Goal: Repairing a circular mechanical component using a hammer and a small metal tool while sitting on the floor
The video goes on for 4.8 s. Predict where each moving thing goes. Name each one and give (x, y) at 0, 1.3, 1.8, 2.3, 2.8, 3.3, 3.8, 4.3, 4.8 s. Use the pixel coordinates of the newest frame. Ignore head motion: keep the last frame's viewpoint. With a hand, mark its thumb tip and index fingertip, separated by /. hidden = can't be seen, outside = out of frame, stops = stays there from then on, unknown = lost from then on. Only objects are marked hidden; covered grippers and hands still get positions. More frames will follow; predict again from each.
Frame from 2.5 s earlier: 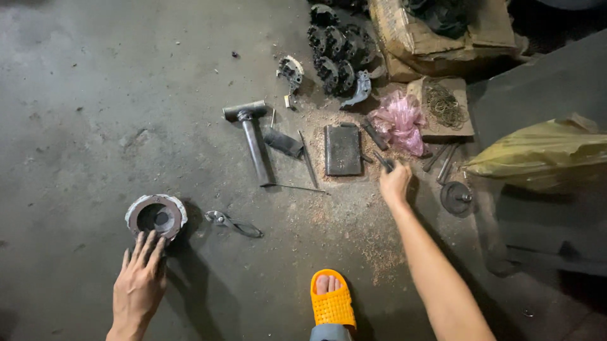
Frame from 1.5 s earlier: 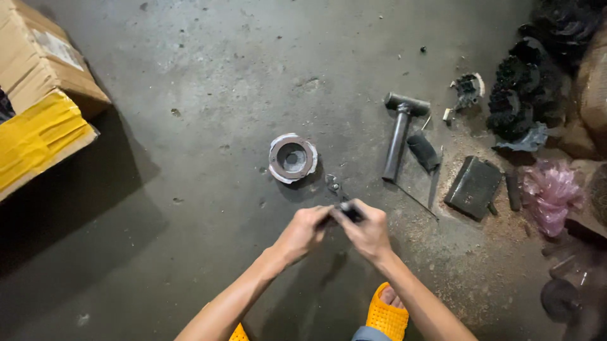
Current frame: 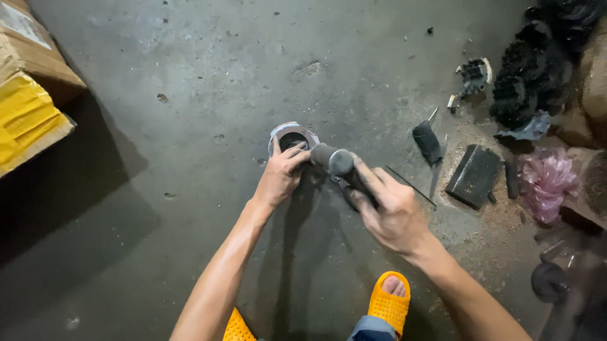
round metal clutch assembly: (293, 144) (293, 144) (295, 164) (279, 170) (279, 170) (279, 170) (279, 170) (279, 170) (293, 167)
T-shaped metal hammer: (347, 174) (378, 141) (378, 156) (370, 144) (364, 175) (331, 187) (335, 191) (379, 145) (383, 155)
bolt-like metal punch: (308, 154) (261, 188) (264, 151) (296, 169) (301, 165) (303, 164) (307, 167) (262, 169) (269, 179)
left hand: (304, 167)/(312, 157) (263, 188)/(264, 185) (279, 160)/(273, 162) (300, 176)/(305, 170) (299, 173)/(304, 162) (301, 180)/(312, 162) (300, 178)/(314, 165) (266, 178)/(270, 172) (274, 184)/(271, 177)
right hand: (357, 190)/(351, 155) (375, 152)/(377, 139) (304, 212)/(303, 186) (365, 163)/(379, 144) (353, 185)/(354, 182) (338, 201)/(337, 169) (348, 209)/(340, 174) (377, 161)/(382, 140) (318, 167)/(320, 164)

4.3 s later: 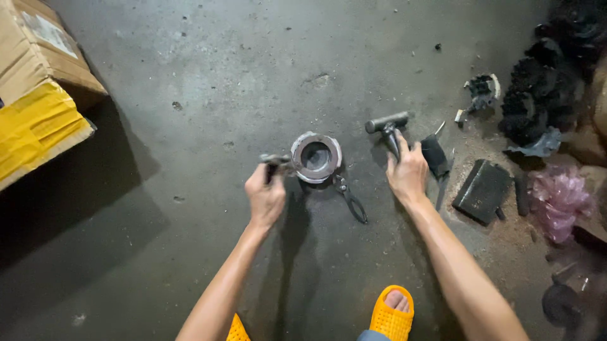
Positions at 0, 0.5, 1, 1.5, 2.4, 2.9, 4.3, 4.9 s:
round metal clutch assembly: (316, 157) (315, 154) (293, 175) stops
T-shaped metal hammer: (393, 138) (396, 148) (387, 140) (380, 162) (403, 217) (383, 138) (393, 136) (348, 183)
bolt-like metal punch: (277, 160) (283, 172) (284, 164) (303, 160) (310, 164) (255, 163) (272, 175) (287, 176)
left hand: (281, 168)/(284, 162) (287, 176)/(284, 168) (294, 168)/(296, 164) (305, 166)/(307, 158) (306, 172)/(317, 164) (269, 163)/(272, 158) (281, 176)/(283, 174) (293, 176)/(296, 169)
right hand: (389, 155)/(395, 133) (331, 159)/(333, 157) (376, 155)/(393, 138) (370, 177)/(373, 180) (375, 236)/(392, 206) (380, 153)/(387, 129) (379, 153)/(401, 133) (343, 191)/(346, 167)

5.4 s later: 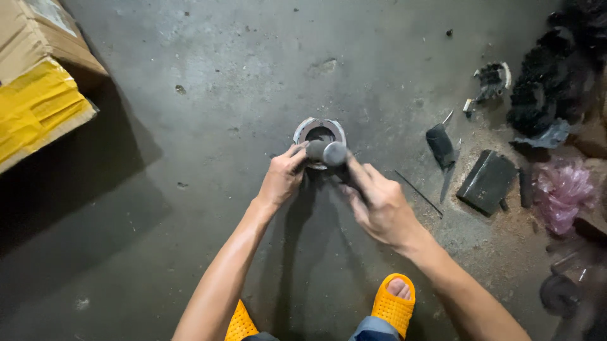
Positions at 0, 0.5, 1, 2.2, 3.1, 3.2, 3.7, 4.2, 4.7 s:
round metal clutch assembly: (320, 142) (320, 142) (318, 163) (294, 176) (289, 213) (292, 211) (340, 211) (338, 176) (331, 175)
T-shaped metal hammer: (339, 163) (404, 210) (393, 118) (431, 152) (431, 152) (431, 152) (431, 152) (431, 152) (418, 137)
bolt-like metal punch: (306, 152) (314, 150) (297, 153) (275, 153) (275, 153) (275, 153) (275, 153) (284, 153) (335, 140)
left hand: (306, 159)/(315, 152) (309, 156)/(320, 152) (304, 158)/(310, 153) (257, 145)/(298, 139) (260, 161)/(311, 152) (260, 161)/(313, 154) (299, 149)/(338, 178) (272, 161)/(266, 159) (325, 160)/(331, 151)
right hand: (350, 187)/(344, 150) (381, 218)/(382, 185) (390, 136)/(397, 109) (372, 139)/(363, 139) (381, 163)/(374, 160) (379, 163)/(371, 161) (349, 186)/(349, 168) (347, 169)/(362, 170) (400, 154)/(426, 135)

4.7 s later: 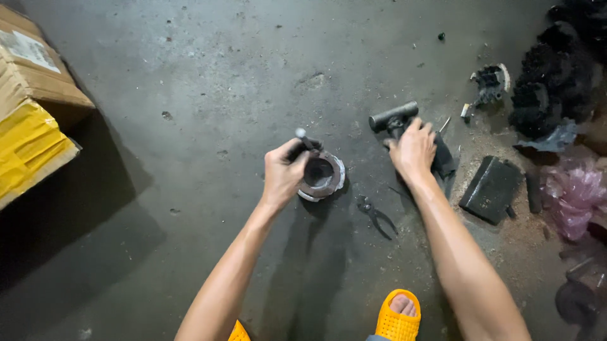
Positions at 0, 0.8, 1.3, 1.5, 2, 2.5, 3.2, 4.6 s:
T-shaped metal hammer: (398, 128) (353, 144) (380, 184) (329, 165) (354, 155) (351, 207) (360, 187) (331, 170)
bolt-like metal punch: (304, 139) (311, 142) (304, 146) (310, 148) (280, 199) (291, 146) (290, 162) hidden
left hand: (312, 155)/(317, 146) (311, 156)/(320, 143) (309, 150)/(322, 134) (311, 153)/(321, 143) (292, 206)/(295, 206) (292, 159)/(295, 155) (291, 176)/(295, 168) (300, 152)/(308, 135)
right hand: (391, 143)/(416, 123) (349, 172)/(344, 156) (389, 207)/(391, 176) (352, 177)/(350, 151) (338, 159)/(341, 149) (327, 210)/(333, 205) (340, 195)/(343, 182) (334, 173)/(336, 142)

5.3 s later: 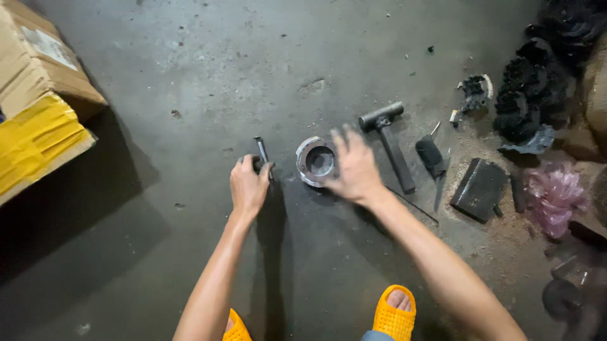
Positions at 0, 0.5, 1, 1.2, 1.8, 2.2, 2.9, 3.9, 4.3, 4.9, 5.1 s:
round metal clutch assembly: (318, 162) (300, 175) (276, 177) (280, 176) (274, 180) (275, 180) (275, 178) (280, 185) (288, 184) stops
bolt-like metal punch: (264, 156) (253, 164) stops
left hand: (270, 165)/(259, 161) (254, 164)/(293, 152) (224, 169)/(276, 145) (233, 168)/(281, 146) (226, 174)/(270, 156) (217, 178)/(268, 155) (216, 175)/(266, 154) (224, 178)/(270, 159) (227, 173)/(279, 152) stops
right hand: (319, 180)/(333, 130) (296, 206)/(303, 150) (284, 196)/(285, 190) (288, 190)/(289, 191) (346, 160)/(340, 163) (343, 165)/(337, 168) (336, 168)/(329, 170) (338, 170)/(332, 171) (342, 170)/(336, 171) stops

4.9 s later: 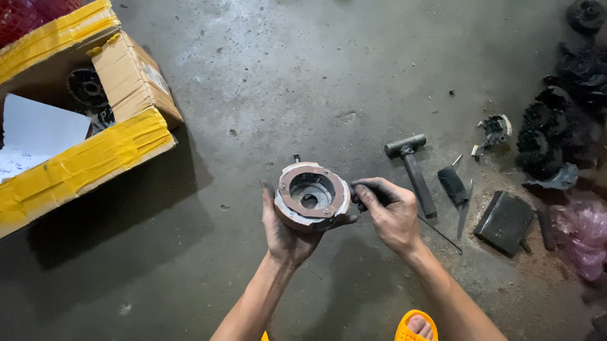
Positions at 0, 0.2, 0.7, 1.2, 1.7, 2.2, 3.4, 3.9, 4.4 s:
round metal clutch assembly: (312, 196) (310, 196) (309, 197) (313, 199) (316, 200) (322, 225) (335, 184) (340, 178) (340, 178)
bolt-like metal punch: (297, 158) (297, 158) (297, 158) (297, 158) (297, 158) (297, 158) (297, 158) (299, 183) (323, 196)
left hand: (261, 184)/(306, 168) (261, 185)/(303, 170) (264, 188)/(303, 177) (264, 180)/(301, 180) (279, 192)/(304, 176) (321, 252)/(318, 178) (301, 201)/(297, 188) (290, 203)/(273, 200) (287, 206)/(284, 208)
right hand: (359, 185)/(353, 187) (359, 185)/(354, 186) (357, 187)/(351, 186) (355, 192)/(350, 192) (352, 197)/(345, 193) (355, 219)/(341, 202) (345, 187)/(349, 193) (361, 199)/(364, 191) (365, 231)/(362, 224)

